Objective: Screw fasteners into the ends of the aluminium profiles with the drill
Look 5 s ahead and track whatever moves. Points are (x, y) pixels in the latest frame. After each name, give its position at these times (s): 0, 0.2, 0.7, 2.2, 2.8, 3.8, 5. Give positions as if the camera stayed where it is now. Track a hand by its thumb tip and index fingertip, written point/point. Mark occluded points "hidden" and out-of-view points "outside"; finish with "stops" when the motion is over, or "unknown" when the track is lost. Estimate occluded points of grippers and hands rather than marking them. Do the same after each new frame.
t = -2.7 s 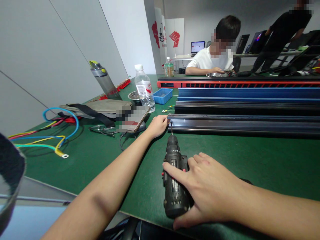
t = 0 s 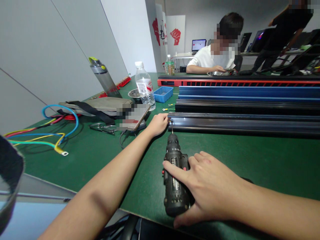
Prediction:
right hand: (172, 238)/(165, 164) (172, 236)/(165, 164) outside/(165, 164) (173, 239)/(165, 165) (173, 237)/(165, 163) (171, 235)/(174, 161) (171, 238)/(173, 164)

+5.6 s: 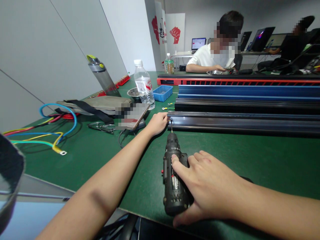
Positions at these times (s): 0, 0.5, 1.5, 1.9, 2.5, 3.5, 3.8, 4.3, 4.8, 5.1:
black cordless drill: (174, 179) (174, 179) (175, 178) (175, 179) (174, 179) (175, 180) (176, 181) (175, 186) stops
right hand: (170, 237)/(172, 163) (170, 238)/(171, 163) (170, 237)/(172, 163) (169, 235)/(171, 163) (171, 230)/(170, 161) (174, 233)/(171, 161) (174, 232)/(172, 162) (178, 222)/(171, 168) stops

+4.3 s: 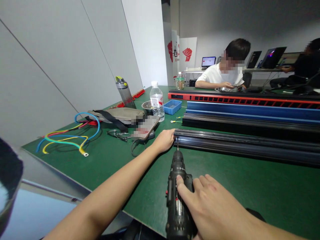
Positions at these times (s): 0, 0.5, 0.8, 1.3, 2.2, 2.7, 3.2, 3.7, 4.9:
long dark aluminium profile: (247, 147) (249, 148) (250, 148) (251, 147) (255, 147) (255, 146) (256, 146) (258, 147) (258, 147)
right hand: (179, 237)/(176, 181) (180, 233)/(176, 181) (179, 236)/(176, 180) (179, 238)/(176, 181) outside/(176, 181) outside/(176, 182) outside/(175, 181) (178, 231)/(175, 181) outside/(176, 181)

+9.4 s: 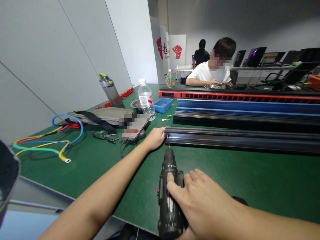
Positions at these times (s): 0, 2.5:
black cordless drill: (170, 196) (187, 209)
long dark aluminium profile: (242, 139) (239, 115)
left hand: (167, 131)/(171, 134) (169, 114)/(167, 117)
right hand: outside/(167, 180) outside

